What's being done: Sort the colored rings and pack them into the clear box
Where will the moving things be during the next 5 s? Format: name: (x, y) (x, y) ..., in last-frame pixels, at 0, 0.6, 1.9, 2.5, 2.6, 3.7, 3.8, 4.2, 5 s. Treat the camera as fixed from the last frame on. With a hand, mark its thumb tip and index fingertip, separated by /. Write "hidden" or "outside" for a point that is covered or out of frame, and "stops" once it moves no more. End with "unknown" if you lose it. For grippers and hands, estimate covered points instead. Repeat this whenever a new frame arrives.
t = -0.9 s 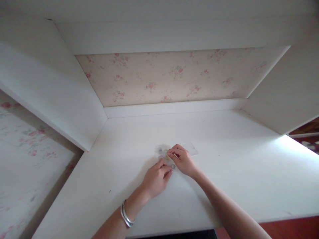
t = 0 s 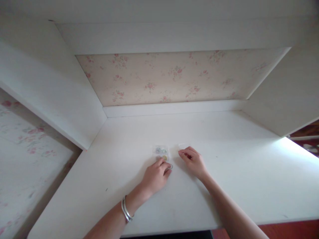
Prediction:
clear plastic box: (161, 153) (163, 153) (164, 156) (166, 159) (166, 159) stops
clear plastic lid: (186, 147) (185, 150) (177, 149) (172, 155) (170, 155) (168, 157) stops
bunch of small colored rings: (161, 153) (163, 153) (164, 159) (166, 160) (166, 160) (165, 161) stops
left hand: (170, 169)/(172, 169) (163, 157)/(164, 158) (167, 168)/(160, 148) (168, 171)/(161, 149) (168, 170)/(161, 149) (168, 172)/(164, 152) (168, 172)/(164, 152) (169, 172)/(165, 153) (170, 174)/(165, 153)
right hand: (180, 153)/(178, 154) (186, 151)/(184, 149) (184, 150)/(181, 146) (178, 155)/(177, 149) (177, 156)/(175, 151) (174, 155)/(172, 150) stops

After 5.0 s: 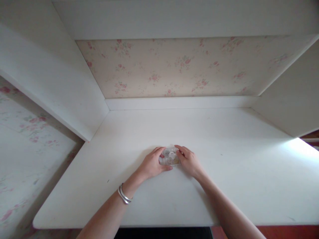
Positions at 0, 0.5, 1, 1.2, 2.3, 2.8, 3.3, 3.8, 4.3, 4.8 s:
clear plastic box: (169, 157) (170, 157) (170, 157) (169, 157) (218, 133) (220, 137) stops
clear plastic lid: (171, 155) (171, 155) (171, 155) (170, 154) (218, 132) (220, 136) stops
bunch of small colored rings: (169, 158) (170, 159) (169, 159) (169, 158) hidden (220, 138) stops
left hand: (172, 169)/(168, 149) (171, 170)/(168, 148) (171, 170)/(169, 148) (171, 171)/(168, 148) (169, 164)/(167, 151) (162, 154)/(164, 148) (158, 156)/(165, 150) stops
right hand: (178, 151)/(173, 146) (177, 155)/(174, 146) (177, 165)/(174, 148) (176, 164)/(174, 148) (214, 133)/(221, 127) (175, 142)/(175, 142) (157, 152)/(156, 156) stops

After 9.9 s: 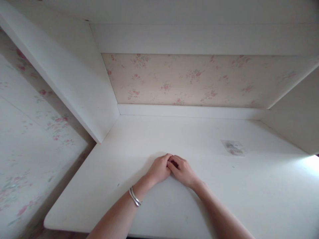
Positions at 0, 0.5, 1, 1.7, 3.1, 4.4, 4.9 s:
clear plastic box: (234, 148) (234, 148) (234, 148) (234, 148) (234, 148) (215, 146) (171, 153)
clear plastic lid: (234, 147) (234, 147) (234, 147) (234, 147) (234, 147) (215, 145) (172, 152)
bunch of small colored rings: (233, 149) (233, 149) (233, 149) (233, 149) (233, 149) hidden (171, 154)
left hand: (168, 166)/(176, 162) (168, 165)/(175, 162) (168, 166)/(176, 162) (168, 166)/(176, 161) (168, 166)/(175, 161) (176, 164)/(177, 158) (176, 165)/(170, 147)
right hand: (169, 163)/(167, 165) (169, 163)/(167, 165) (169, 162)/(167, 165) (169, 162)/(167, 165) (169, 163)/(168, 165) (209, 148)/(213, 145) (173, 161)/(171, 153)

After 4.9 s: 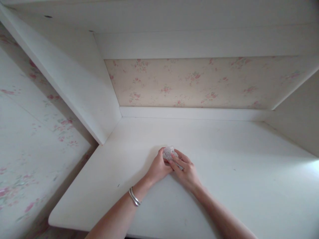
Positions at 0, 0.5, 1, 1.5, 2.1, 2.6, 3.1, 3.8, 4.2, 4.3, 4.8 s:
clear plastic box: (169, 155) (169, 155) (170, 156) (175, 163) (175, 164) (169, 156) (142, 130) (148, 131) (176, 156) (178, 159) (175, 160)
clear plastic lid: (170, 153) (169, 154) (171, 155) (179, 160) (180, 161) (192, 156) (191, 156) (191, 156) (185, 152) (184, 154) (178, 158)
bunch of small colored rings: (169, 155) (168, 157) (168, 156) hidden hidden (169, 153) (140, 129) (147, 134) stops
left hand: (175, 166)/(169, 149) (174, 165)/(170, 150) (175, 167)/(172, 151) (179, 174)/(177, 153) (180, 174)/(179, 153) (175, 165)/(169, 147) (140, 136)/(142, 124) (148, 138)/(144, 124) (181, 166)/(174, 146) (183, 168)/(176, 148) (183, 167)/(173, 150)
right hand: (172, 162)/(170, 155) (173, 162)/(170, 155) (174, 162)/(171, 153) (176, 159)/(175, 151) (178, 159)/(176, 153) (194, 150)/(190, 149) (190, 152)/(187, 151) (190, 152)/(187, 149) (185, 156)/(185, 147) (183, 157)/(184, 147) (184, 155)/(181, 151)

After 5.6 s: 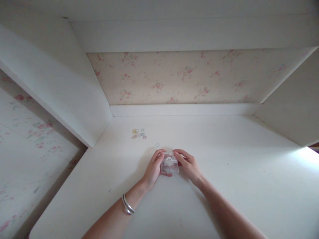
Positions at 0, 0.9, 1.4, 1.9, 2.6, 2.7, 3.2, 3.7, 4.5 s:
clear plastic box: (169, 164) (184, 143) (233, 143) stops
clear plastic lid: (169, 162) (185, 142) (234, 142) stops
bunch of small colored rings: (139, 133) (139, 133) (139, 133) (139, 133) (139, 133) (142, 134) (153, 138) (165, 143) (166, 144)
left hand: (164, 152)/(166, 150) (168, 157)/(162, 147) (169, 159)/(168, 152) (169, 159)/(168, 153) (155, 142)/(150, 136) (148, 136)/(143, 130) (158, 142)/(153, 134) (167, 147)/(165, 136) (162, 139)/(162, 139)
right hand: (176, 153)/(172, 151) (192, 148)/(191, 140) (238, 144)/(238, 140) (240, 143)/(238, 142) (180, 157)/(176, 157) (179, 158)/(175, 158) stops

